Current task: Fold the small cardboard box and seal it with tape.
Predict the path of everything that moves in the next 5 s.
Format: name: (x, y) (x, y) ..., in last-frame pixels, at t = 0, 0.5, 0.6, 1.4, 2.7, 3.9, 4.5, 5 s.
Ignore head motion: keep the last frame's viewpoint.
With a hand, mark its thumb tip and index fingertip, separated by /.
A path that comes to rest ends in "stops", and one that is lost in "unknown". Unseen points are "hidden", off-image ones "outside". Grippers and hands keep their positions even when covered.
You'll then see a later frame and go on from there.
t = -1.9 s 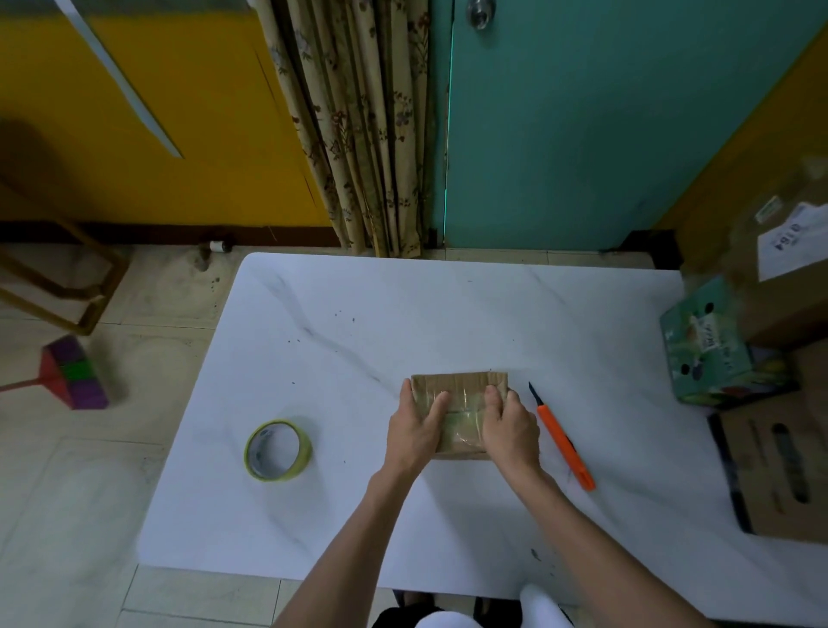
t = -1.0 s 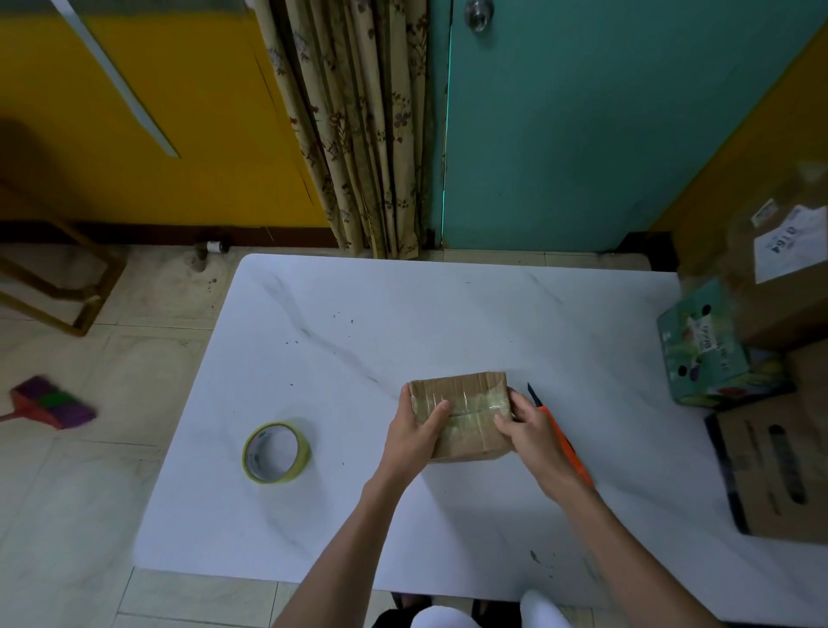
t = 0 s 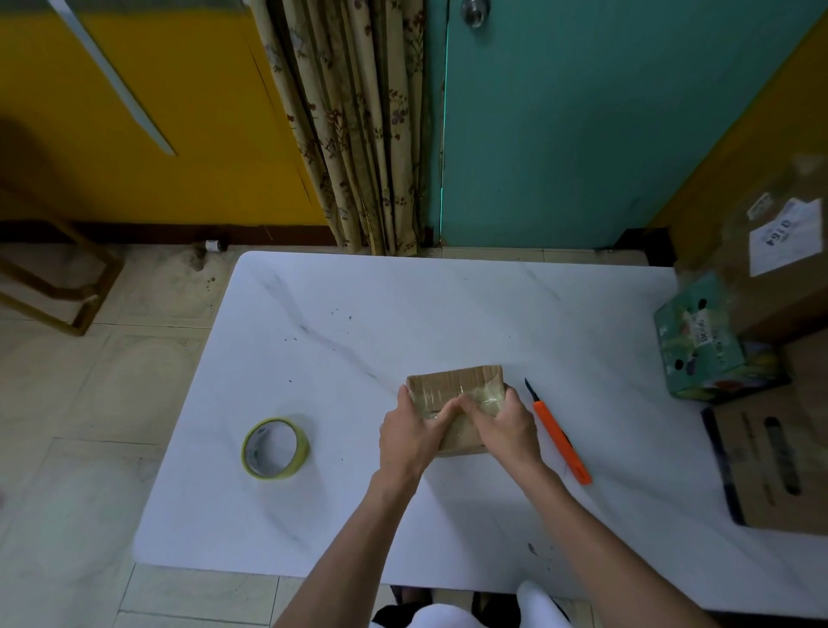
left hand: (460, 394)/(430, 398) (451, 389)/(438, 407) (448, 393)/(438, 407) (421, 386)/(426, 419) (439, 373)/(440, 377) (421, 375)/(427, 388) (412, 391)/(420, 428) (426, 379)/(432, 415)
right hand: (457, 395)/(481, 396) (458, 390)/(483, 403) (470, 386)/(485, 405) (495, 383)/(490, 404) (453, 389)/(489, 389) (500, 383)/(491, 415) (501, 395)/(495, 428) (505, 377)/(493, 417)

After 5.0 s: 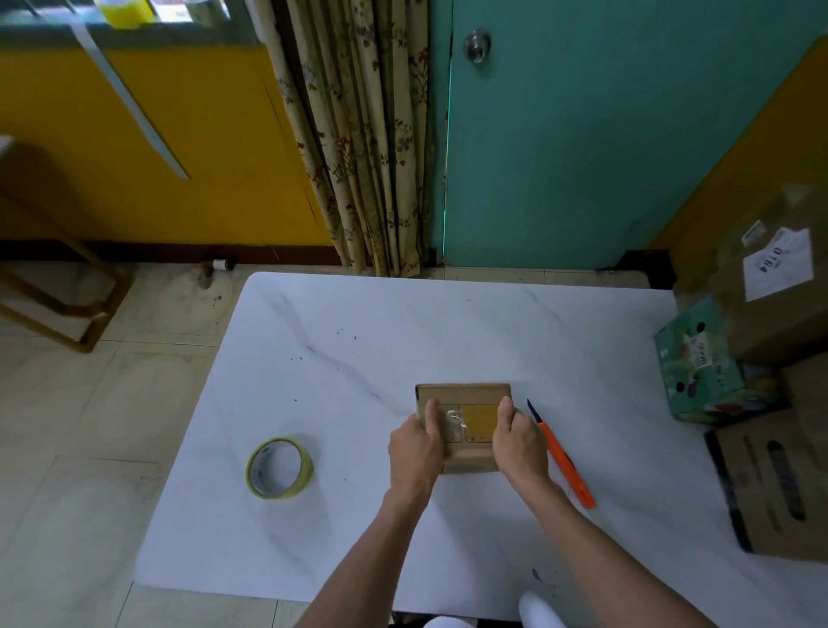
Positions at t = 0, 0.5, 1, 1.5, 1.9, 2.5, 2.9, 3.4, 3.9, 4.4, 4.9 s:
left hand: (430, 400)/(435, 436) (464, 408)/(435, 416) (419, 415)/(421, 425) (467, 401)/(448, 405) (442, 402)/(437, 408) (446, 403)/(440, 411) (466, 413)/(449, 412) (424, 405)/(432, 437) (407, 401)/(418, 433) (443, 404)/(441, 421) (457, 403)/(443, 427)
right hand: (508, 398)/(496, 439) (486, 408)/(491, 424) (480, 411)/(502, 405) (467, 410)/(494, 410) (505, 406)/(502, 429) (507, 404)/(502, 428) (473, 415)/(494, 424) (526, 406)/(512, 440) (464, 427)/(488, 421) (491, 408)/(500, 435) (507, 393)/(497, 426)

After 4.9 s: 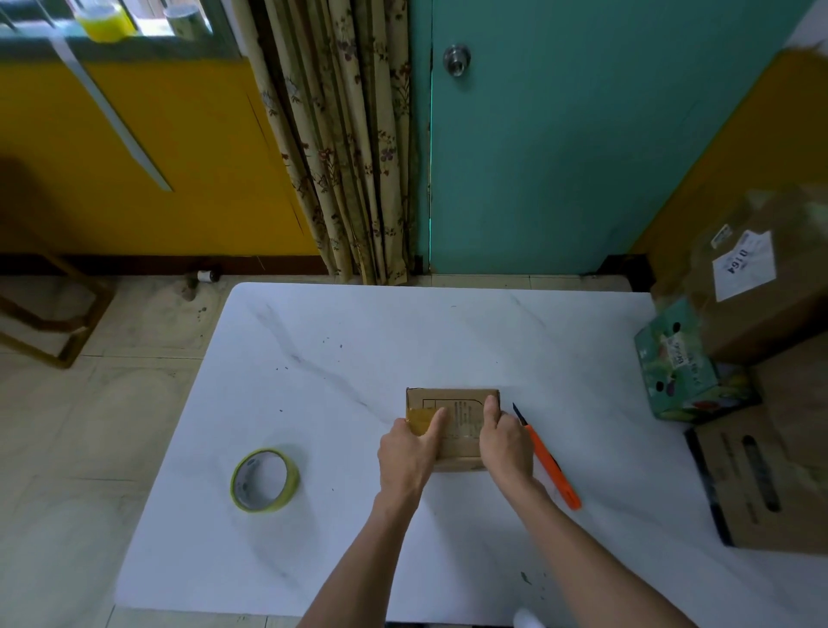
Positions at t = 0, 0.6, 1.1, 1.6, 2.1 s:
small taped cardboard box: (453, 429) (456, 429) (478, 400) (569, 331) (730, 449)
left hand: (442, 407)/(429, 433) (447, 423)/(441, 430) (442, 387)/(455, 411) (510, 328)/(517, 311) (690, 398)/(691, 398)
right hand: (491, 396)/(483, 430) (476, 420)/(479, 436) (509, 401)/(509, 392) (588, 367)/(630, 310) (771, 473)/(796, 460)

